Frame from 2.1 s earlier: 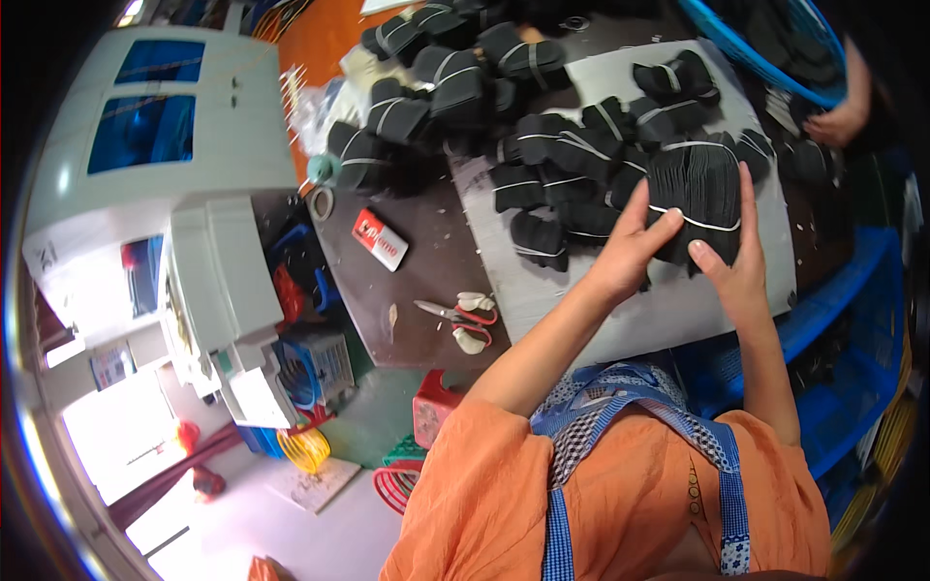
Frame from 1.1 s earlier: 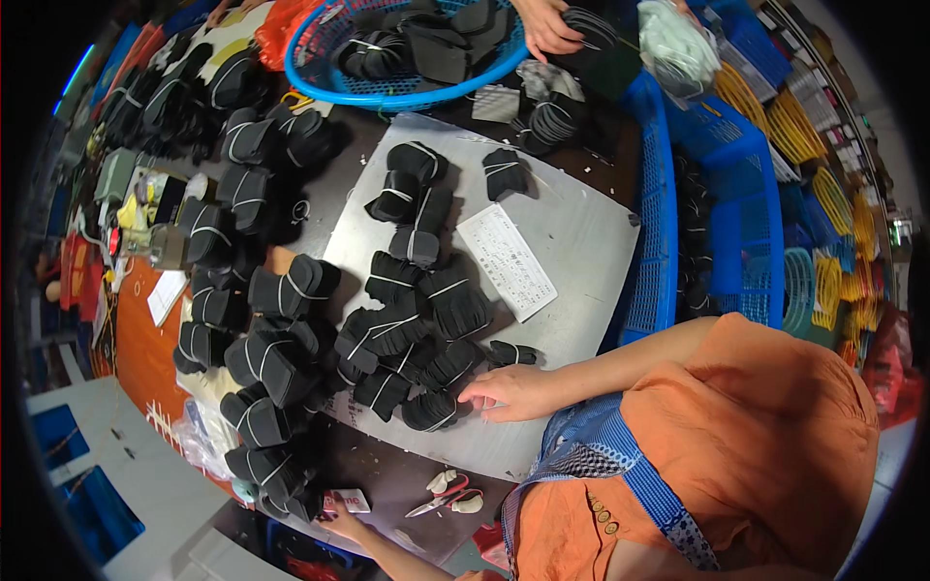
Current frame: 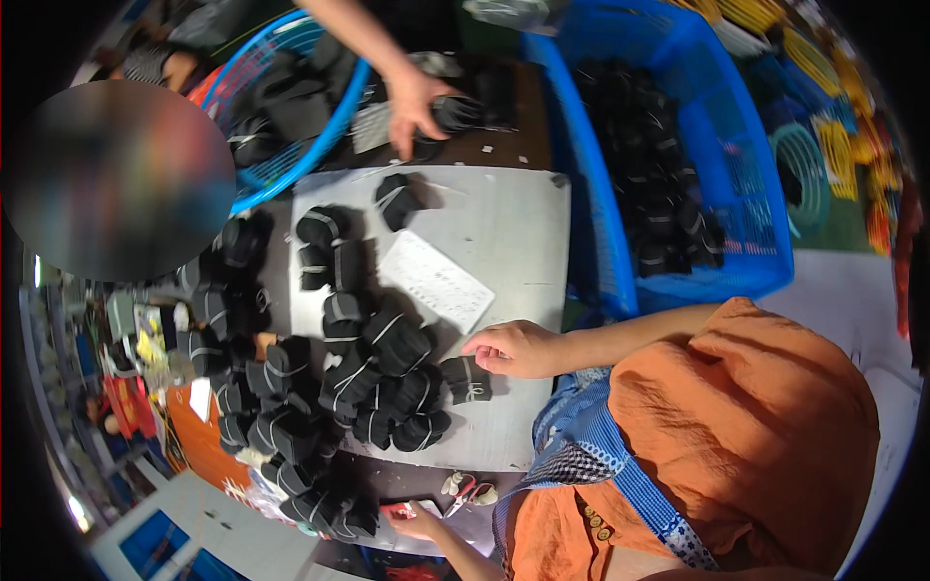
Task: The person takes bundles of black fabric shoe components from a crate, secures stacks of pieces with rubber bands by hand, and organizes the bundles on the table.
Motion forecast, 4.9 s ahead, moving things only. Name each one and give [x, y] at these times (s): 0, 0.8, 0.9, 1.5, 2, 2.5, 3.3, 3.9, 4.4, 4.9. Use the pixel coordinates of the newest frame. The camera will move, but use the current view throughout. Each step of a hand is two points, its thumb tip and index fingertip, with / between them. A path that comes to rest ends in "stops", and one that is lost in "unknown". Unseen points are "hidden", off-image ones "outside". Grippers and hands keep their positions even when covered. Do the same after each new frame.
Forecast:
banded black fabric bundle: hidden hidden [646, 212] [675, 216] [550, 243] [505, 327] [426, 410] [395, 550] [373, 537] [373, 537]
left hand: [407, 502]/[384, 511] [636, 254]/[635, 221] [634, 258]/[631, 227] [663, 235]/[645, 205] [555, 252]/[534, 240] [523, 358]/[504, 322] [418, 444]/[423, 396] [392, 557]/[401, 551] [372, 570]/[372, 570] [576, 281]/[575, 264]
right hand: [483, 364]/[467, 353] [673, 214]/[664, 203] [655, 214]/[642, 205] [696, 238]/[661, 206] [610, 269]/[584, 185] [538, 349]/[500, 290] [480, 427]/[421, 436] [499, 432]/[470, 443] [530, 373]/[517, 367] [656, 232]/[652, 224]

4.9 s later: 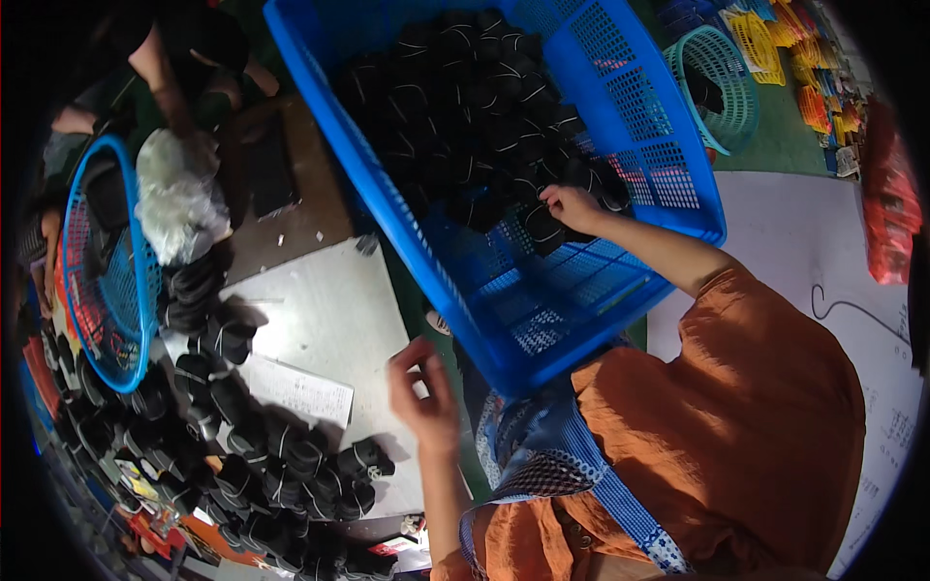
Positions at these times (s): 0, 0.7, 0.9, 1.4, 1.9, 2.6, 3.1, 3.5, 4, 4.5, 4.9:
banded black fabric bundle: hidden [512, 101] [509, 129] [435, 240] [363, 401] [293, 525] [294, 510] hidden hidden hidden hidden
banded black fabric bundle: hidden hidden hidden hidden hidden hidden hidden hidden [531, 89] [515, 104] [429, 223]
left hand: [427, 358]/[419, 342] [468, 321]/[461, 300] [475, 311]/[469, 290] [397, 294]/[370, 241] [375, 456]/[341, 418] [300, 569]/[293, 560] [265, 532]/[260, 528] [226, 490]/[219, 482] [388, 371]/[373, 339] [437, 299]/[428, 272] [438, 236]/[416, 206]
right hand: [548, 209]/[541, 199] [505, 109]/[512, 106] [519, 127]/[525, 123] [498, 271]/[487, 251] [336, 439]/[301, 369] [352, 475]/[333, 459] [403, 371]/[395, 352] [532, 236]/[526, 223] [536, 109]/[551, 91] [517, 115]/[517, 107] [469, 240]/[460, 169]

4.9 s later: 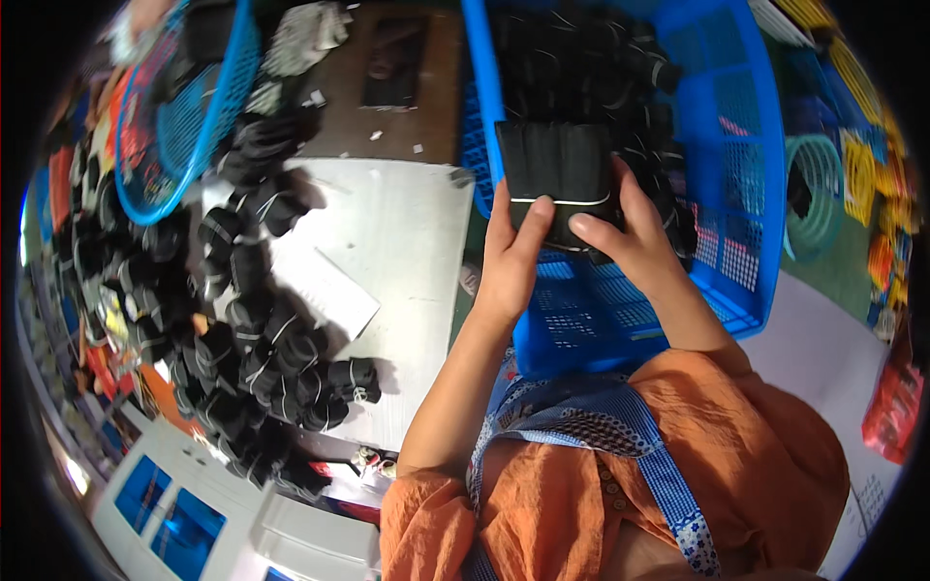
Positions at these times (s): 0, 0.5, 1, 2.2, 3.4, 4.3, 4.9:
banded black fabric bundle: [557, 186] [338, 308] [283, 426] hidden [302, 453] stops
banded black fabric bundle: hidden hidden hidden [614, 121] [500, 260] [315, 357] [283, 513]
left hand: [545, 201]/[531, 166] [334, 318]/[355, 286] [302, 433]/[281, 413] [507, 279]/[513, 258] [478, 296]/[482, 241] [318, 408]/[313, 352] [299, 501]/[299, 489]
right hand: [572, 218]/[585, 153] [355, 322]/[355, 236] [293, 426]/[253, 389] [612, 138]/[626, 116] [517, 311]/[527, 214] [335, 395]/[268, 374] [355, 387]/[320, 377]

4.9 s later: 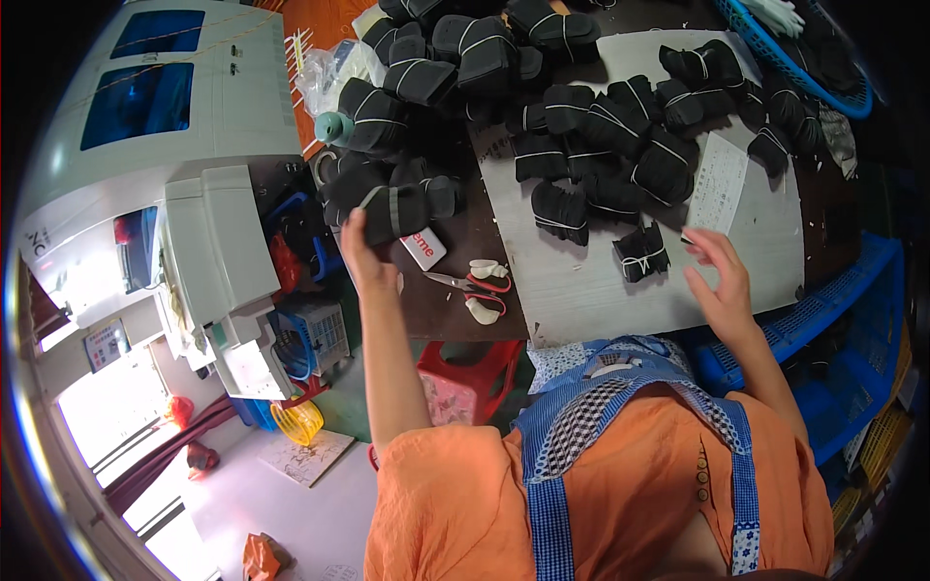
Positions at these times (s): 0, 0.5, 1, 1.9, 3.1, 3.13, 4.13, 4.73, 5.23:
banded black fabric bundle: [378, 208] [365, 170] hidden hidden [360, 154] stops
banded black fabric bundle: hidden hidden hidden [807, 363] [764, 259] [761, 253] [462, 152] hidden hidden
left hand: [354, 211]/[356, 201] [349, 195]/[317, 172] [741, 286]/[761, 270] [773, 335]/[805, 294] [736, 253]/[746, 240] [731, 247]/[743, 236] [445, 157]/[420, 160] [531, 149]/[516, 127] [768, 341]/[800, 315]
right hand: [691, 274]/[687, 232] [726, 336]/[731, 318] [749, 367]/[757, 360] [791, 372]/[812, 380] [745, 305]/[816, 262] [743, 301]/[813, 255] [649, 287]/[643, 245] [783, 340]/[796, 330] [810, 265]/[831, 258]

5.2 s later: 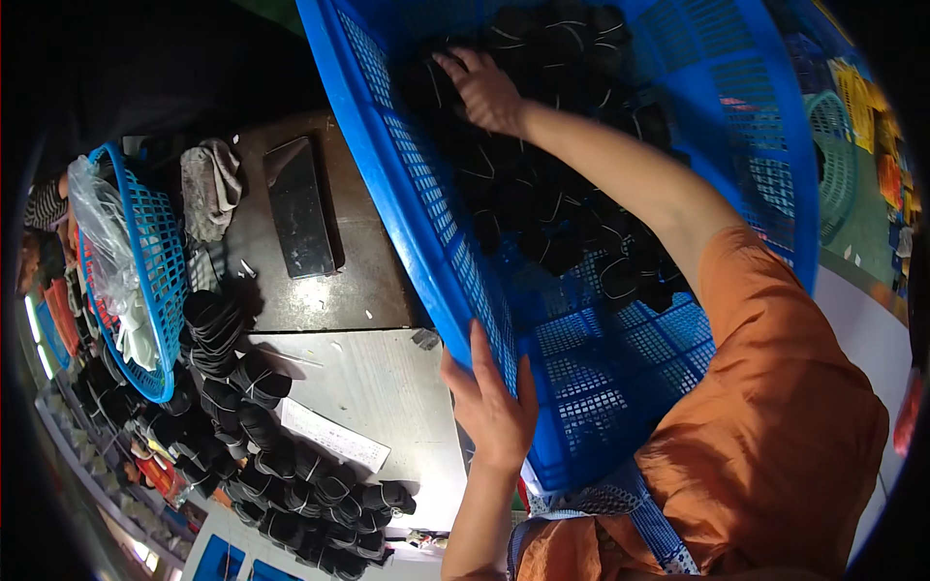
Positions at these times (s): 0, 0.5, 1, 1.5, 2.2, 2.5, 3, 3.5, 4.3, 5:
banded black fabric bundle: [433, 87] [506, 122] [485, 531] [362, 562] [274, 549] [300, 530] hidden hidden hidden [287, 536]
banded black fabric bundle: hidden hidden hidden hidden hidden hidden hidden [491, 121] [531, 312] [343, 475]
left hand: [516, 364]/[467, 323] [527, 358]/[473, 315] [512, 456]/[448, 373] [405, 513]/[378, 459] [275, 535]/[268, 547] [296, 512]/[303, 512] [235, 530]/[226, 524] [532, 344]/[503, 291] [543, 386]/[461, 288] [367, 499]/[352, 459]
right hand: [459, 108]/[442, 60] [500, 79]/[496, 68] [542, 447]/[544, 297] [418, 509]/[345, 473] [389, 468]/[348, 439] [429, 459]/[406, 433] [590, 310]/[584, 286] [504, 141]/[488, 106] [556, 267]/[517, 229] [363, 499]/[307, 438]

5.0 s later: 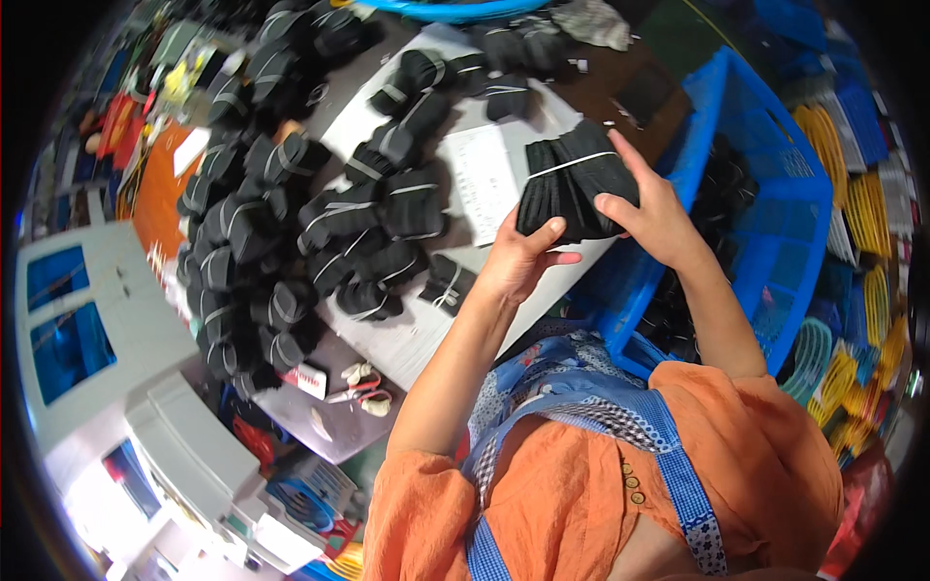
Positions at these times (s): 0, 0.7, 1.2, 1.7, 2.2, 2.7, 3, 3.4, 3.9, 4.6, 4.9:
banded black fabric bundle: [575, 184] [206, 249] [186, 231] [199, 226] [201, 223] [201, 219] [198, 224] [199, 224] [158, 244] [363, 156] [352, 186]
left hand: [568, 217]/[560, 192] [200, 263]/[200, 250] [170, 237]/[179, 239] [185, 228]/[191, 239] [191, 224]/[193, 238] [192, 224]/[194, 234] [187, 223]/[193, 235] [191, 226]/[193, 234] [152, 248]/[151, 248] [362, 282]/[300, 262] [316, 319]/[292, 315]
right hand: [602, 203]/[617, 140] [399, 276]/[351, 218] [559, 245]/[550, 216] [541, 255]/[530, 232] [526, 259]/[515, 241] [518, 256]/[506, 238] [502, 259]/[491, 242] [495, 257]/[483, 242] [366, 172]/[355, 163] [355, 121]/[363, 135] [342, 152]/[350, 164]

